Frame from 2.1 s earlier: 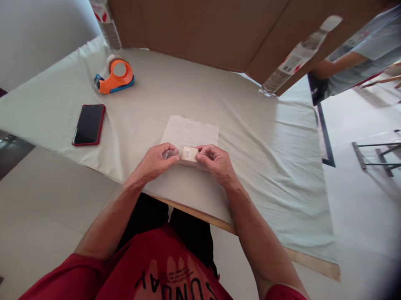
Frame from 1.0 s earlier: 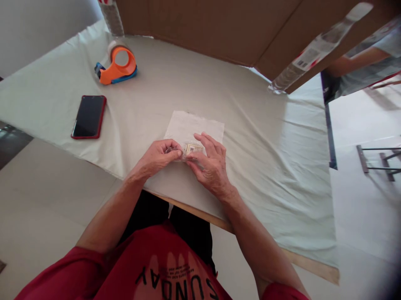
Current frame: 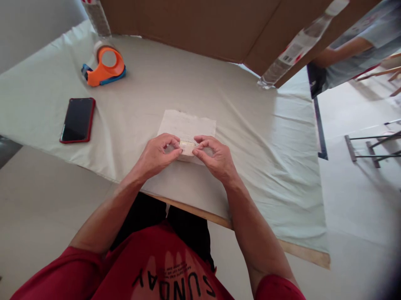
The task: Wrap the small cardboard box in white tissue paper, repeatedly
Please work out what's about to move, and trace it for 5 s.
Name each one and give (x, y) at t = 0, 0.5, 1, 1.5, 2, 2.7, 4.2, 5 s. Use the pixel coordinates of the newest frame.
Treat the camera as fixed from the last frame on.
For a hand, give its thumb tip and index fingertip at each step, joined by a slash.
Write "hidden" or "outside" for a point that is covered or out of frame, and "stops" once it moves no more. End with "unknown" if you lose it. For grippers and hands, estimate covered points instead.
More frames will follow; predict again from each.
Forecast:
small cardboard box: (187, 151) (187, 153) (186, 155) (186, 156) (182, 156) (176, 156) (190, 156) hidden
white tissue paper: (187, 135) (187, 137) (186, 139) (186, 140) (186, 139) (183, 138) (196, 144) (195, 139)
left hand: (181, 150)/(179, 150) (182, 150)/(178, 152) (182, 151)/(179, 154) (183, 151)/(180, 148) (176, 150)/(179, 145) (161, 148)/(152, 144) (185, 156)/(188, 155) (188, 156)/(189, 156)
right hand: (195, 150)/(197, 152) (192, 151)/(196, 154) (193, 152)/(197, 156) (204, 147)/(206, 148) (186, 159)/(181, 158) (180, 160)/(179, 157) (217, 159)/(218, 148) (196, 149)/(208, 130)

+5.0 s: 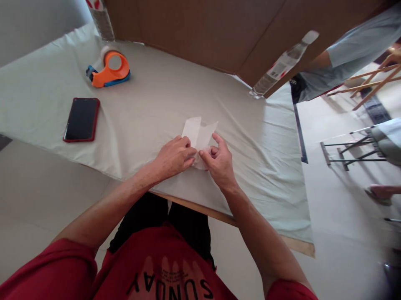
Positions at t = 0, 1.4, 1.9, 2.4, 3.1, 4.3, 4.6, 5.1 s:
small cardboard box: hidden hidden hidden (193, 161) (192, 155) (192, 139) stops
white tissue paper: (198, 141) (194, 141) (196, 140) (193, 157) (192, 152) (193, 136) (193, 135) (191, 139)
left hand: (192, 157)/(192, 157) (189, 156)/(198, 149) (190, 156)/(192, 145) (188, 155)/(190, 140) (185, 156)/(189, 144) (194, 142)/(190, 122) (195, 143)/(191, 121) (195, 141)/(188, 120)
right hand: (200, 150)/(210, 133) (193, 138)/(196, 138) (192, 134)/(192, 133) (191, 157)/(187, 155) (191, 154)/(185, 147) (238, 167)/(210, 168) (196, 136)/(195, 128) (194, 139)/(190, 129)

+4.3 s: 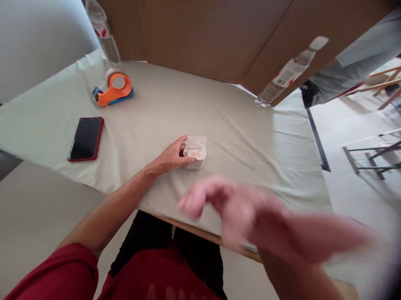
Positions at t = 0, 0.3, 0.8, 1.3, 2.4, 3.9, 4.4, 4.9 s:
white tissue paper: (195, 152) (194, 151) (193, 155) (193, 156) (190, 156) (186, 156) stops
left hand: (196, 159)/(192, 137) (197, 160)/(193, 136) (197, 159)/(189, 135) (197, 158)/(191, 135) (190, 153)/(185, 132) (188, 151)/(189, 136) (189, 151)/(189, 137) (178, 141)/(180, 133)
right hand: (242, 203)/(211, 199) (198, 153)/(197, 143) (196, 155)/(191, 145) (198, 146)/(196, 140) (192, 143)/(191, 144) (190, 162)/(187, 155) (186, 165)/(186, 150) (188, 167)/(189, 150)

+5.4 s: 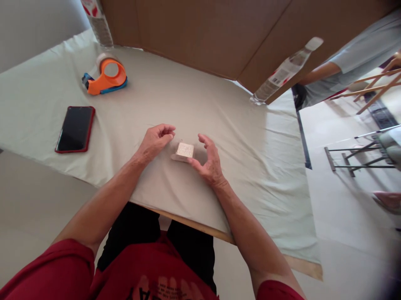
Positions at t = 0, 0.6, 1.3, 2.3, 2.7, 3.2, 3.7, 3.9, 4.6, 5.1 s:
small cardboard box: (185, 152) (185, 157) (183, 158) (180, 176) (179, 166) (181, 157) (181, 152) (181, 152) (181, 152) (235, 156)
white tissue paper: (184, 152) (184, 157) (183, 159) (188, 160) (183, 151) (189, 143) (184, 136) (182, 139) (181, 151) (179, 152)
left hand: (174, 136)/(176, 130) (180, 149)/(188, 135) (179, 149)/(185, 142) (187, 151)/(188, 150) (180, 139)/(178, 139) (184, 143)/(173, 132) (159, 129)/(156, 121) (159, 121)/(158, 116) (164, 153)/(173, 147) (165, 152)/(172, 147)
right hand: (188, 159)/(199, 135) (183, 166)/(187, 142) (189, 149)/(187, 157) (214, 122)/(209, 130) (182, 145)/(195, 144) (201, 132)/(199, 136) (216, 129)/(219, 126) (196, 141)/(197, 130) (186, 163)/(183, 154) (231, 158)/(236, 148)

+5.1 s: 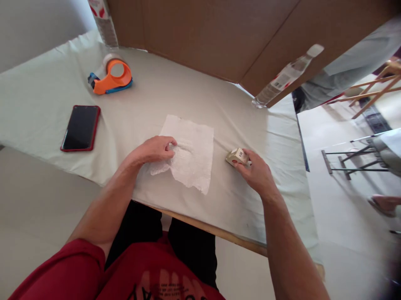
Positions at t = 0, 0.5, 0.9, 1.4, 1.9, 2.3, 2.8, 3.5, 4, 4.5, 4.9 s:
small cardboard box: (239, 157) (242, 160) (242, 160) (242, 160) (238, 157) (235, 155) (190, 148) stops
white tissue paper: (185, 152) (188, 147) (183, 143) (190, 146) (190, 146) (190, 146) (190, 146) (190, 146) (191, 140) (192, 135) (192, 136)
left hand: (169, 152)/(177, 148) (174, 147)/(177, 142) (178, 161)/(177, 147) (180, 165)/(176, 149) (182, 161)/(182, 149) (183, 163)/(183, 147) (170, 149)/(182, 138) (176, 169)/(188, 160) (177, 159)/(179, 161) (185, 150)/(183, 152) (187, 150)/(181, 153)
right hand: (235, 159)/(240, 149) (206, 156)/(207, 140) (187, 173)/(194, 152) (195, 163)/(195, 149) (218, 159)/(217, 146) (227, 159)/(231, 147) (187, 157)/(186, 139) (191, 159)/(189, 141) (190, 159)/(188, 145) (197, 156)/(196, 150) (196, 152)/(199, 155)

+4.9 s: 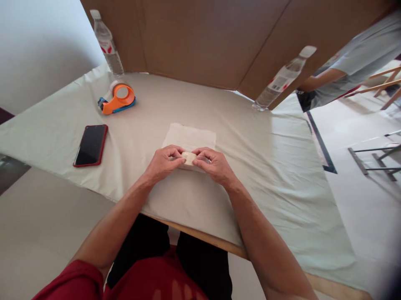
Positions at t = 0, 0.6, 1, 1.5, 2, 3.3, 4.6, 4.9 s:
small cardboard box: (189, 159) (189, 161) (186, 164) (181, 167) (181, 166) (190, 167) hidden hidden
left hand: (185, 159)/(179, 163) (186, 160)/(180, 161) (186, 159)/(182, 159) (170, 156)/(171, 153) (167, 159)/(156, 152) (181, 160)/(187, 160) (187, 163)/(189, 160) (188, 161)/(186, 154)
right hand: (194, 161)/(198, 164) (196, 160)/(200, 163) (190, 165)/(186, 166) (185, 166)/(181, 163) (184, 164)/(180, 163) (196, 161)/(188, 154) (196, 159)/(195, 145) (195, 165)/(188, 146)

